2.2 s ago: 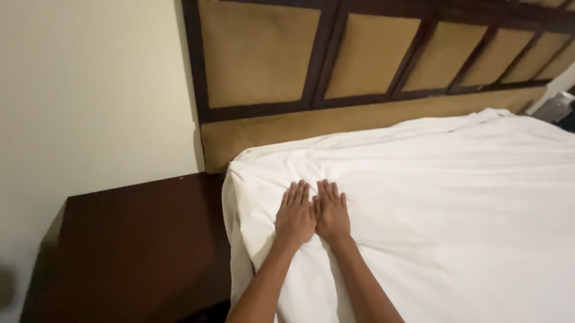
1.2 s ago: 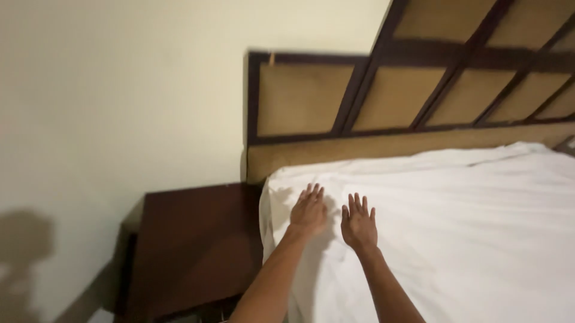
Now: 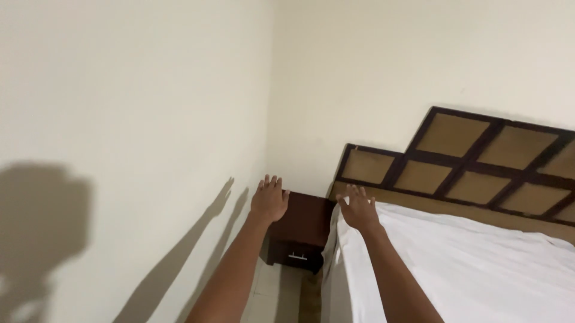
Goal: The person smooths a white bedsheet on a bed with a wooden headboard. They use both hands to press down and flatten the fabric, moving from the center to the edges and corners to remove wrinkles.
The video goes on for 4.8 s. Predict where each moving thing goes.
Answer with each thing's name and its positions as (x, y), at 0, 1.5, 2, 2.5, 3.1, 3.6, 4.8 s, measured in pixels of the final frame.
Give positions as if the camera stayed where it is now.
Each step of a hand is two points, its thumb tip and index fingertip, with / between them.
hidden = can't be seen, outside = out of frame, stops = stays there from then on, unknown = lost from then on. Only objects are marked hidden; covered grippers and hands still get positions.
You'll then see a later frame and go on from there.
left hand: (287, 186)/(277, 174) outside outside outside unknown
right hand: (338, 196)/(343, 189) outside outside outside unknown

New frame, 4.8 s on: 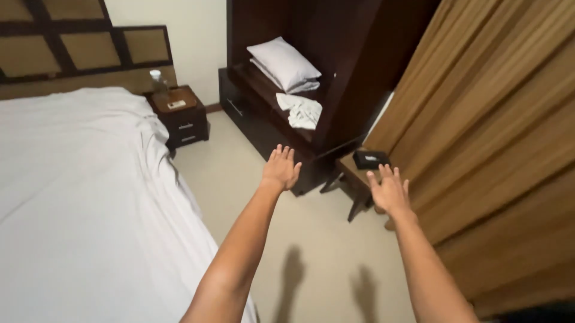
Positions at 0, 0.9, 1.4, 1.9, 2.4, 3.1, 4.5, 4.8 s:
white bedsheet: (85, 211) (85, 211) (85, 211) (28, 211) (23, 221) outside (34, 214) (34, 219)
left hand: (300, 167)/(290, 152) (208, 126)/(195, 121) (136, 150)/(121, 147) (138, 159)/(126, 155) (115, 159)/(104, 155) (85, 179)/(72, 176) (169, 154)/(162, 148) (172, 157)/(163, 151)
right hand: (370, 177)/(381, 168) (249, 105)/(254, 98) (152, 127)/(152, 117) (139, 154)/(133, 145) (127, 155)/(120, 148) (97, 166)/(90, 165) (170, 147)/(164, 144) (173, 154)/(168, 150)

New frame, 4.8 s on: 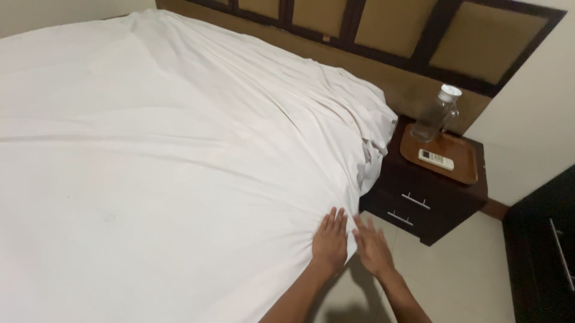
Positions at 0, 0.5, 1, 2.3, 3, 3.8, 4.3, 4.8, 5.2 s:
white bedsheet: (171, 161) (177, 154) (175, 151) (167, 154) (164, 163) (153, 178) (153, 180) (150, 185) (151, 184)
left hand: (347, 233)/(346, 212) (297, 171)/(292, 153) (288, 179)/(286, 162) (263, 165)/(259, 151) (279, 160)/(275, 148) (294, 185)/(289, 168) (296, 189)/(291, 171) (297, 197)/(282, 179) (291, 199)/(287, 182)
right hand: (356, 230)/(355, 215) (321, 169)/(334, 152) (304, 174)/(305, 162) (290, 160)/(297, 148) (297, 154)/(296, 145) (314, 177)/(311, 166) (315, 183)/(313, 170) (301, 191)/(303, 168) (301, 188)/(300, 169)

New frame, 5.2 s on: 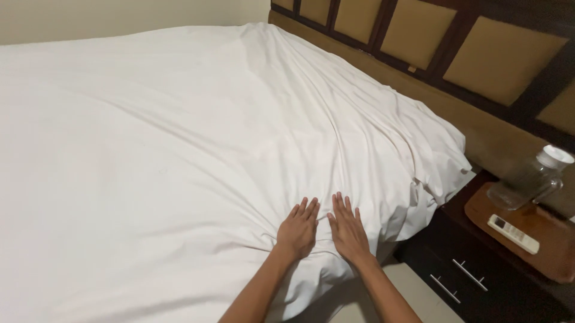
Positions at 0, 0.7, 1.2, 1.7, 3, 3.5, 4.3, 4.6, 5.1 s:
white bedsheet: (202, 170) (194, 167) (200, 151) (203, 151) (202, 165) (197, 167) (189, 156) (182, 162) (178, 170)
left hand: (316, 223)/(317, 204) (315, 197)/(314, 178) (262, 143)/(259, 130) (270, 145)/(267, 129) (309, 211)/(310, 194) (300, 184)/(296, 165) (272, 172)/(270, 158) (273, 181)/(271, 167) (282, 206)/(282, 190)
right hand: (329, 215)/(335, 195) (331, 192)/(330, 179) (274, 133)/(275, 126) (283, 143)/(290, 131) (328, 205)/(329, 193) (310, 177)/(319, 163) (284, 163)/(288, 153) (285, 172)/(288, 161) (306, 200)/(308, 187)

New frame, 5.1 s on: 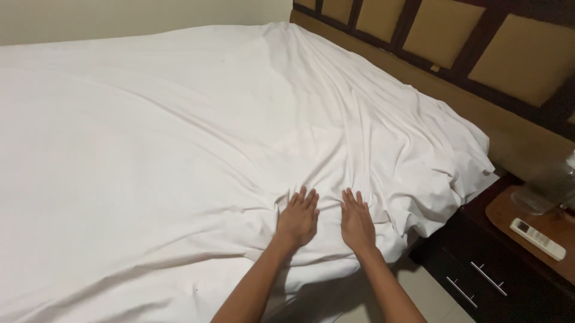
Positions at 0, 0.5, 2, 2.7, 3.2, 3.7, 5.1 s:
white bedsheet: (211, 170) (215, 169) (220, 169) (224, 172) (249, 149) (283, 132) (289, 122)
left hand: (317, 212)/(315, 195) (313, 202)/(308, 183) (320, 214)/(316, 195) (325, 217)/(322, 199) (359, 184)/(352, 166) (393, 184)/(388, 162) (344, 138)/(339, 118)
right hand: (342, 206)/(344, 193) (330, 197)/(339, 179) (344, 205)/(343, 193) (351, 213)/(354, 196) (389, 184)/(399, 172) (406, 184)/(419, 173) (358, 132)/(368, 123)

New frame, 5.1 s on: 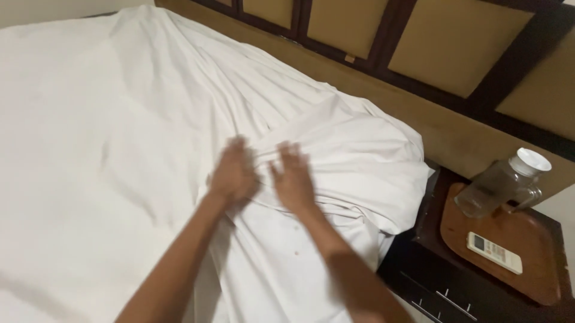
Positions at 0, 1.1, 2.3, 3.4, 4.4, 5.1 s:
white bedsheet: (162, 170) (219, 150) (187, 156) (207, 164) (159, 171) (174, 160)
left hand: (253, 171)/(242, 142) (385, 185)/(380, 162) (312, 177)/(311, 158) (361, 194)/(360, 172) (313, 199)/(307, 177) (284, 157)/(283, 140)
right hand: (270, 164)/(281, 145) (399, 180)/(401, 168) (330, 176)/(335, 160) (388, 198)/(396, 184) (321, 197)/(330, 177) (298, 152)/(297, 140)

